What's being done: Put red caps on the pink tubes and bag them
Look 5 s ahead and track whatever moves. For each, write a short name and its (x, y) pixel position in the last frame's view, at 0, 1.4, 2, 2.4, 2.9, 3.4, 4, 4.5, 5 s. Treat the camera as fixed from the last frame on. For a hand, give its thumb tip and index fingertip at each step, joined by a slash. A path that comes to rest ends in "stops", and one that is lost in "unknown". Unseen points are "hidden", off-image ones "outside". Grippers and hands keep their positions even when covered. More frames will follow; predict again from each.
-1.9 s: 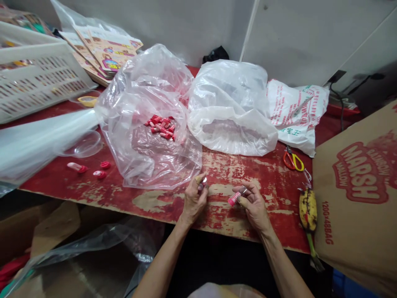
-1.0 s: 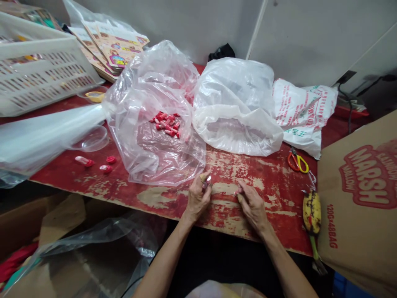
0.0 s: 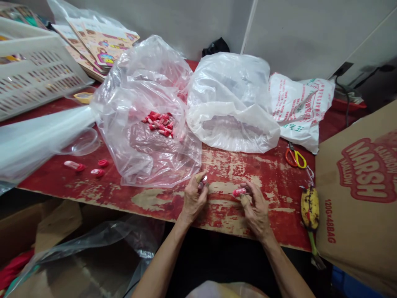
pink tube with red cap: (241, 192) (242, 196) (243, 205) (235, 208) (238, 204) (249, 196) (244, 197) (242, 198) (242, 205)
right hand: (242, 195)/(243, 182) (248, 196)/(247, 184) (242, 207)/(240, 200) (237, 212)/(233, 207) (242, 207)/(241, 198) (251, 194)/(250, 196) (248, 198)/(246, 194) (244, 197)/(240, 188) (250, 194)/(236, 196)

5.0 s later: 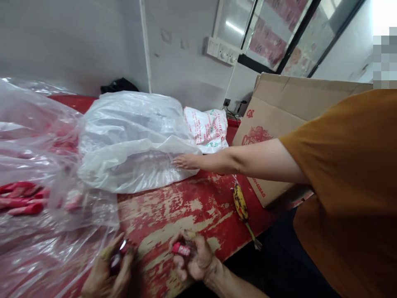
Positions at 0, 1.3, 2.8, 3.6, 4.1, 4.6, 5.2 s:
pink tube with red cap: (183, 249) (181, 240) (177, 244) (177, 255) (172, 277) (173, 274) outside
pair of pink tubes with clear covers: (120, 255) (122, 255) (121, 261) (121, 262) (121, 266) stops
left hand: (131, 249)/(121, 236) (127, 256)/(125, 237) (127, 257)/(126, 241) (130, 259)/(111, 245) (164, 289)/(167, 271) (164, 294)/(162, 277) (137, 281)/(158, 268)
right hand: (187, 230)/(175, 242) (179, 226)/(184, 224) (181, 241)/(183, 227) (178, 263)/(176, 245) (177, 286)/(169, 278) (173, 285)/(168, 273) outside

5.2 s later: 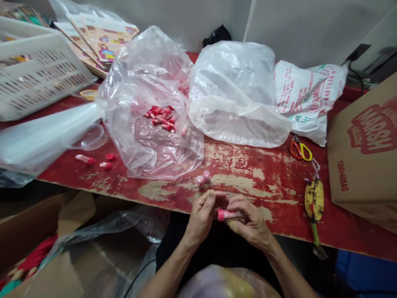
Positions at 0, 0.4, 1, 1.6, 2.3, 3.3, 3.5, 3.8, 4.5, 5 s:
pink tube with red cap: (228, 215) (221, 230) (248, 201) (246, 196) (245, 190) (236, 189) (245, 188) (243, 189) stops
left hand: (215, 193)/(226, 195) (215, 185)/(235, 196) (183, 192)/(191, 183) (185, 183)/(189, 175) (185, 181)/(191, 175) (184, 180)/(192, 177) (185, 180)/(193, 177) (186, 180)/(194, 177) stops
right hand: (230, 221)/(227, 213) (220, 238)/(217, 234) (249, 198)/(252, 203) (241, 193)/(246, 203) (246, 191)/(250, 182) (239, 189)/(237, 178) (251, 183)/(247, 174) (250, 187)/(247, 178) (241, 192)/(236, 186) (240, 192)/(235, 186)

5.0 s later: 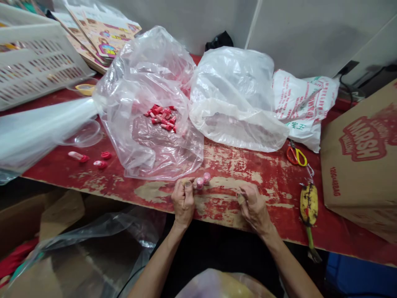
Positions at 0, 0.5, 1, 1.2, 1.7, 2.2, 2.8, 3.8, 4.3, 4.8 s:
pink tube with red cap: (241, 194) (240, 196) (238, 201) (238, 200) (237, 199) (237, 198) hidden (215, 187) (211, 185) (113, 215)
pair of pink tubes with clear covers: (203, 180) (203, 180) (203, 180) (203, 180) (203, 180) (203, 180) (203, 180) (205, 180) (207, 184) (106, 215)
left hand: (188, 182)/(195, 181) (188, 182)/(195, 180) (188, 182)/(195, 181) (188, 182)/(195, 181) (189, 183)/(195, 181) (189, 182)/(195, 181) (189, 183)/(195, 181) (212, 194)/(195, 169) (216, 191)/(208, 174) (101, 208)/(109, 196)
right hand: (239, 196)/(234, 189) (247, 194)/(247, 177) (239, 199)/(235, 189) (237, 197)/(232, 192) (232, 194)/(232, 187) (240, 193)/(244, 176) (231, 195)/(225, 187) (213, 192)/(215, 172) (210, 194)/(211, 174) (209, 195)/(208, 185)

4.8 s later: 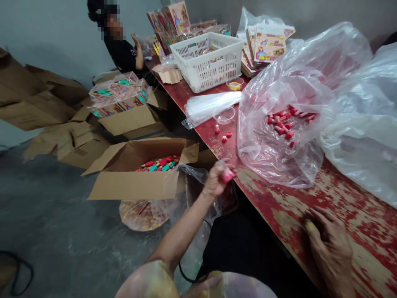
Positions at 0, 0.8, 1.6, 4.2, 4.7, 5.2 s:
left hand: (227, 166)/(229, 162) (204, 169)/(203, 165) (292, 132)/(290, 132) (353, 177)/(339, 174) (345, 186)/(339, 186) (271, 125)/(276, 125)
right hand: (310, 223)/(308, 211) (310, 219)/(303, 209) (306, 213)/(296, 201) unknown

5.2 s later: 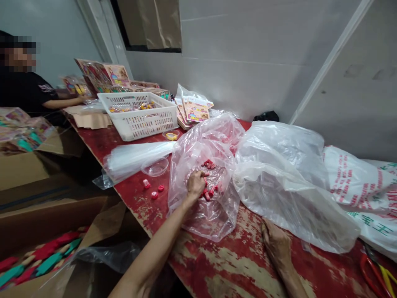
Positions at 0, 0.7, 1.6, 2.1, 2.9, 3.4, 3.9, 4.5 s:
pink tube with red cap: hidden (201, 192) (232, 247) (252, 280) outside outside (270, 293) hidden
left hand: (202, 177)/(207, 176) (205, 190)/(201, 191) (233, 251)/(230, 243) (248, 285)/(242, 267) (253, 297)/(252, 285) outside/(267, 294) outside (235, 258)/(239, 259)
right hand: (264, 225)/(262, 219) (265, 223)/(261, 224) (268, 234)/(264, 223) outside/(274, 292) outside outside outside/(284, 277) (280, 297)/(277, 272)

